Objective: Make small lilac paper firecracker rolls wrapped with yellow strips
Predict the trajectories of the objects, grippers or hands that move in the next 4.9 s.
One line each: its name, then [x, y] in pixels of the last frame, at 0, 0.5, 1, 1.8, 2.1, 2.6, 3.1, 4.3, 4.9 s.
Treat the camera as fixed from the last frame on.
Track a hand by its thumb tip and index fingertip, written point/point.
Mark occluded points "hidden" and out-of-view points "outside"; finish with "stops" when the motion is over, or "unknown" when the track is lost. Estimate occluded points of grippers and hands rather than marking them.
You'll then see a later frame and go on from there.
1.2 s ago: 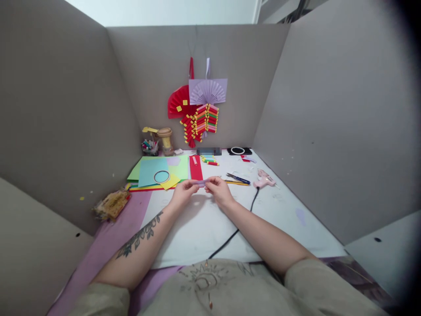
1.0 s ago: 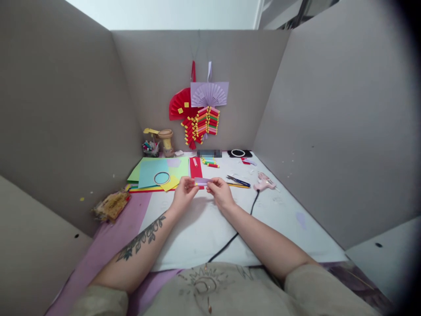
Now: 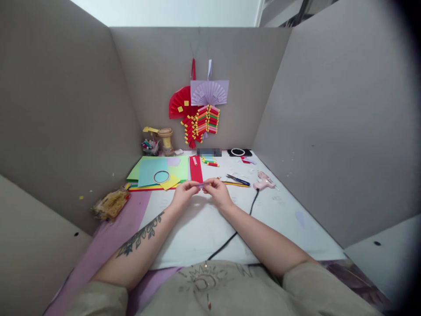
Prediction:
right hand: [205, 184]/[205, 183] [206, 183]/[205, 183] [203, 188]/[203, 184] [203, 187]/[204, 181] [203, 188]/[201, 187] [205, 185]/[206, 183] [207, 182]/[208, 182] [207, 183]/[207, 184] [196, 193]/[203, 190]

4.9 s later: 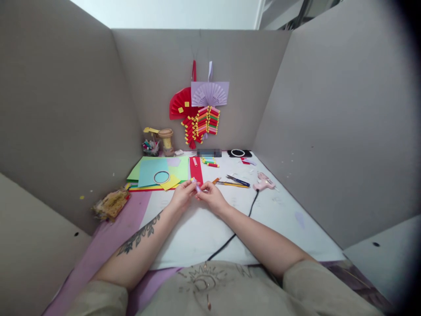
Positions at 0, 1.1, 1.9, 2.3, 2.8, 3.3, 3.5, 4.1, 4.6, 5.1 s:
left hand: [197, 183]/[197, 184] [202, 193]/[205, 192] [198, 193]/[202, 192] [201, 195]/[204, 196] [204, 196]/[202, 200] [198, 184]/[193, 182] [198, 185]/[196, 184] [198, 187]/[198, 186] [199, 185]/[198, 185] [199, 187]/[198, 190]
right hand: [197, 193]/[203, 190] [204, 189]/[204, 189] [205, 190]/[204, 192] [206, 191]/[204, 193] [206, 191]/[203, 192] [200, 189]/[203, 186] [202, 187]/[205, 186] [205, 188]/[205, 187] [200, 189]/[205, 189] [201, 203]/[198, 182]

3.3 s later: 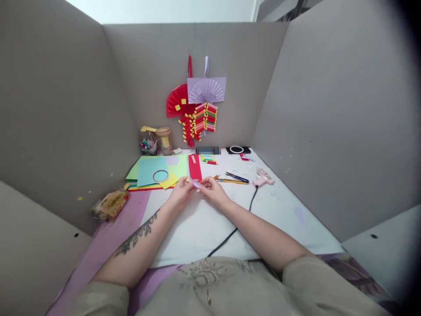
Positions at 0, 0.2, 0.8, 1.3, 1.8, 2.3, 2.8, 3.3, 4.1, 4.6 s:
lilac paper roll with yellow ends: [195, 183] [196, 183] [198, 184] [197, 183] [196, 188] [200, 191] [199, 191] [197, 189] [196, 187] [192, 185]
pink hot glue gun: [264, 178] [264, 178] [264, 178] [264, 178] [264, 178] [264, 178] [264, 178] [259, 174] [259, 158] [216, 175]
left hand: [196, 182]/[192, 180] [197, 183]/[194, 181] [196, 185]/[196, 184] [198, 183]/[196, 183] [197, 184]/[196, 188] [202, 189]/[202, 189] [202, 189]/[201, 190] [200, 188]/[198, 189] [199, 186]/[198, 187] [195, 184]/[195, 182]
right hand: [199, 187]/[201, 184] [201, 185]/[204, 183] [204, 185]/[204, 184] [199, 186]/[203, 187] [200, 201]/[196, 180] [201, 201]/[194, 180] [203, 197]/[198, 175] [252, 176]/[255, 177] [263, 157]/[252, 161] [213, 186]/[211, 182]

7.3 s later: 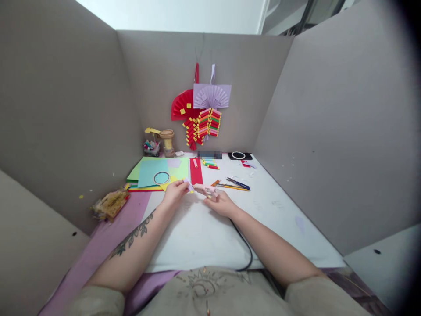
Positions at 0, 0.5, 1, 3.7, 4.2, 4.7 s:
lilac paper roll with yellow ends: [189, 186] [186, 184] [187, 184] [180, 181] [182, 181] [184, 180]
pink hot glue gun: [208, 192] [206, 192] [246, 169] [258, 184] stops
left hand: [191, 183]/[191, 184] [186, 181]/[185, 182] [186, 181]/[185, 182] [180, 177]/[179, 179] unknown
right hand: [206, 201]/[196, 186] [204, 201]/[196, 189] [242, 175]/[243, 173] [216, 155]/[212, 153] [223, 151]/[219, 150] [208, 189]/[201, 185]

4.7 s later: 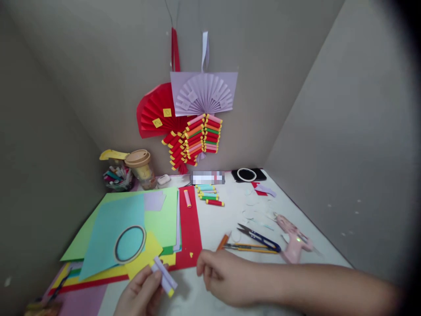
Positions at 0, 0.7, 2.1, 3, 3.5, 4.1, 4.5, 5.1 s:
lilac paper roll with yellow ends: [164, 276] outside [203, 305] [204, 314] [205, 311] outside outside [192, 314]
left hand: [164, 272]/[162, 265] outside/[185, 298] outside/[197, 296] outside/[198, 305] outside/[196, 298] outside/[196, 298] outside/[193, 299] [185, 315]/[185, 297]
right hand: [214, 289]/[200, 278] outside [215, 315]/[220, 306] outside/[210, 312] outside/[216, 304] outside outside outside

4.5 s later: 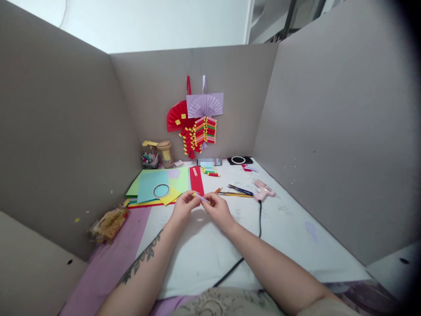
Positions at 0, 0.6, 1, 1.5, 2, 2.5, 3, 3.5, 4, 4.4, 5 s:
lilac paper roll with yellow ends: [203, 198] [198, 197] [196, 198] [204, 203] [205, 204] [204, 204] [200, 207] [198, 210] [198, 210] [201, 198] [199, 198]
left hand: [200, 198]/[198, 195] [194, 192]/[194, 194] [193, 192]/[194, 193] [204, 201]/[206, 201] [205, 207]/[207, 206] [204, 206]/[208, 205] [202, 198]/[203, 196] [204, 202]/[205, 204] [203, 199]/[204, 204] [204, 201]/[202, 197] [202, 200]/[202, 196]
right hand: [202, 201]/[202, 201] [203, 203]/[202, 201] [201, 205]/[207, 205] [208, 197]/[207, 198] [206, 200]/[208, 204] [203, 200]/[208, 201] [207, 195]/[206, 193] [205, 201]/[206, 204] [207, 200]/[206, 203] [211, 194]/[209, 196] [204, 197]/[206, 196]

